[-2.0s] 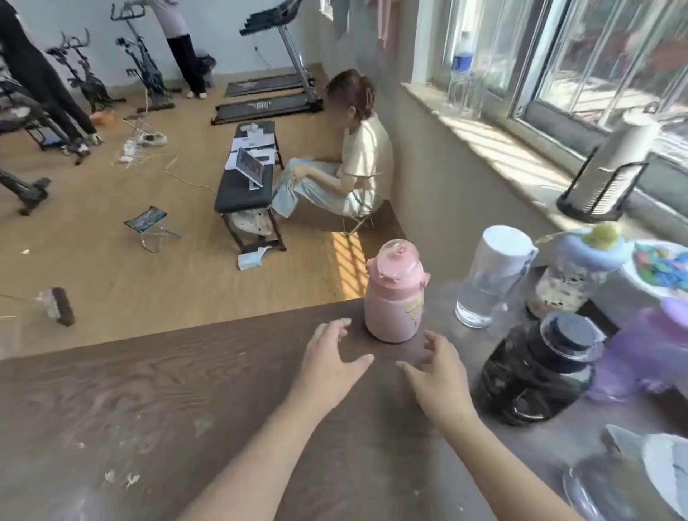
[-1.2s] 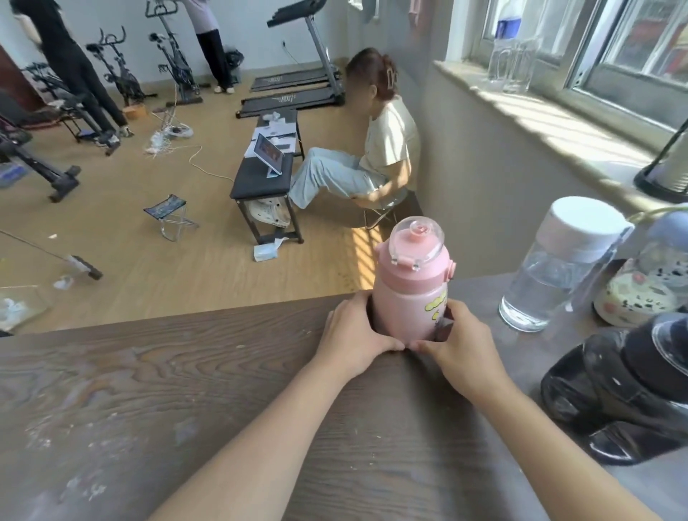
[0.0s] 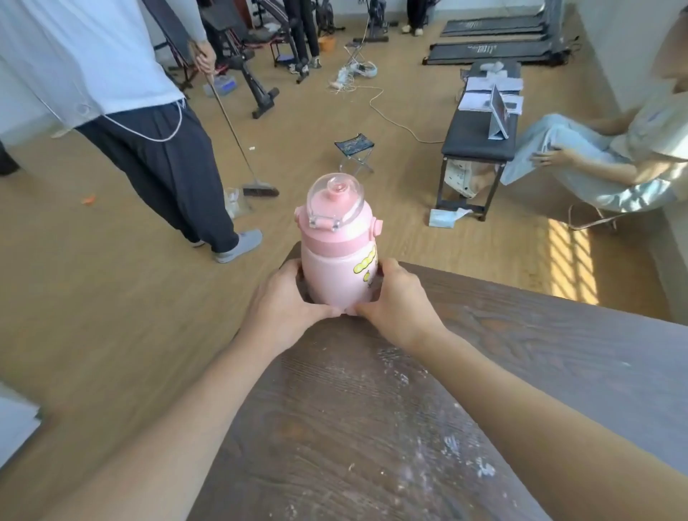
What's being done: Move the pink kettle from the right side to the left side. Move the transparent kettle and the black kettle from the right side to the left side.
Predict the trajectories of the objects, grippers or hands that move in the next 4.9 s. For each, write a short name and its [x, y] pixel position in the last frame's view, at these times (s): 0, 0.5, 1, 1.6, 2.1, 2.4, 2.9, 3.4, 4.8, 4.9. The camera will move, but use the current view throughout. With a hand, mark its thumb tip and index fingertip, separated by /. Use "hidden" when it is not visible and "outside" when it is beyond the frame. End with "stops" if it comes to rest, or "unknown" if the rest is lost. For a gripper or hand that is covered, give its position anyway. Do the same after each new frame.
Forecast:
clear bottle with white cap: outside outside outside outside outside outside outside outside [201, 469] [198, 476]
black translucent kettle: outside outside outside outside outside outside outside outside [275, 336] [273, 341]
left hand: [344, 309]/[316, 268] [328, 325]/[303, 299] [635, 409]/[611, 371] outside outside outside outside outside outside/[166, 495] outside/[168, 502]
right hand: [348, 309]/[371, 281] [377, 317]/[390, 275] outside outside unknown

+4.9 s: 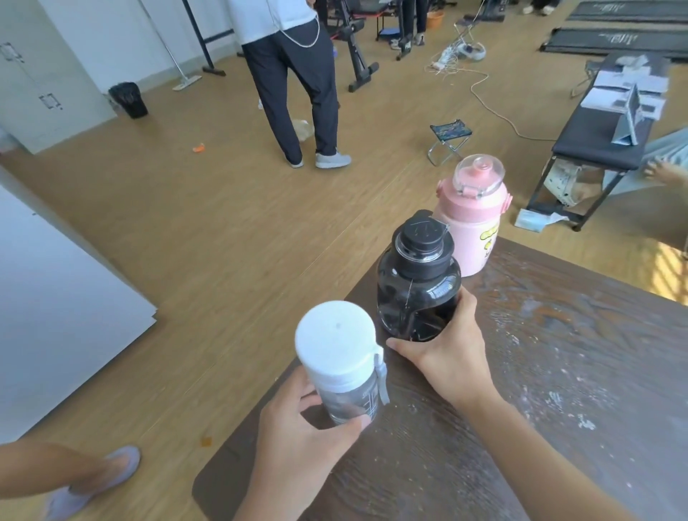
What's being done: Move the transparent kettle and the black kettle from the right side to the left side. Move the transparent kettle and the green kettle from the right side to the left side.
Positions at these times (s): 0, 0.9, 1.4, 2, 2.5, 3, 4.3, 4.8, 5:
clear bottle with white cap: [343, 365] [341, 388] stops
black translucent kettle: [419, 279] [405, 301] stops
green bottle: hidden hidden hidden hidden hidden hidden [559, 279] [568, 244] [571, 243]
left hand: [371, 432]/[344, 368] [382, 458]/[330, 451] outside/[634, 468] unknown
right hand: [386, 345]/[440, 284] [403, 379]/[458, 298] outside unknown

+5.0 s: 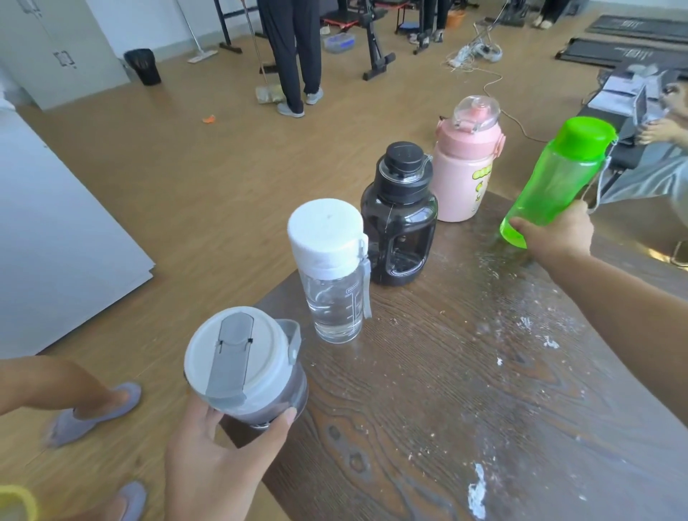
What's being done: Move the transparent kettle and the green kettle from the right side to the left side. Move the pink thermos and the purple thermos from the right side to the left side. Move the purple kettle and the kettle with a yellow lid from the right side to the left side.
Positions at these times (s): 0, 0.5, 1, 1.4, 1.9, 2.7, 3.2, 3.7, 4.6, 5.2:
pink thermos: hidden hidden hidden hidden hidden hidden hidden [615, 411] [470, 353] [459, 351]
purple thermos: hidden hidden hidden hidden hidden hidden hidden outside [530, 256] [505, 274]
right hand: [509, 217]/[560, 210] [506, 245]/[552, 240] [591, 340]/[631, 311] outside unknown

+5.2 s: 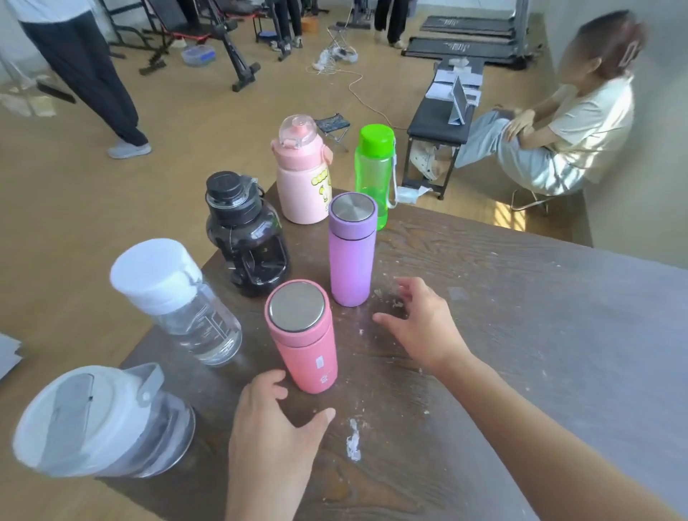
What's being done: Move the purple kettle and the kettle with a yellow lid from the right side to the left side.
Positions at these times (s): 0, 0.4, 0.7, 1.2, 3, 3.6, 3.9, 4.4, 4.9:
translucent purple bottle: outside outside outside outside hidden hidden hidden hidden [432, 183]
clear bottle with blue and yellow lid: outside outside outside outside hidden hidden hidden hidden [217, 494]
left hand: [333, 413]/[293, 375] [534, 427]/[516, 386] outside outside unknown
right hand: [375, 317]/[399, 280] [569, 354]/[586, 330] outside outside unknown

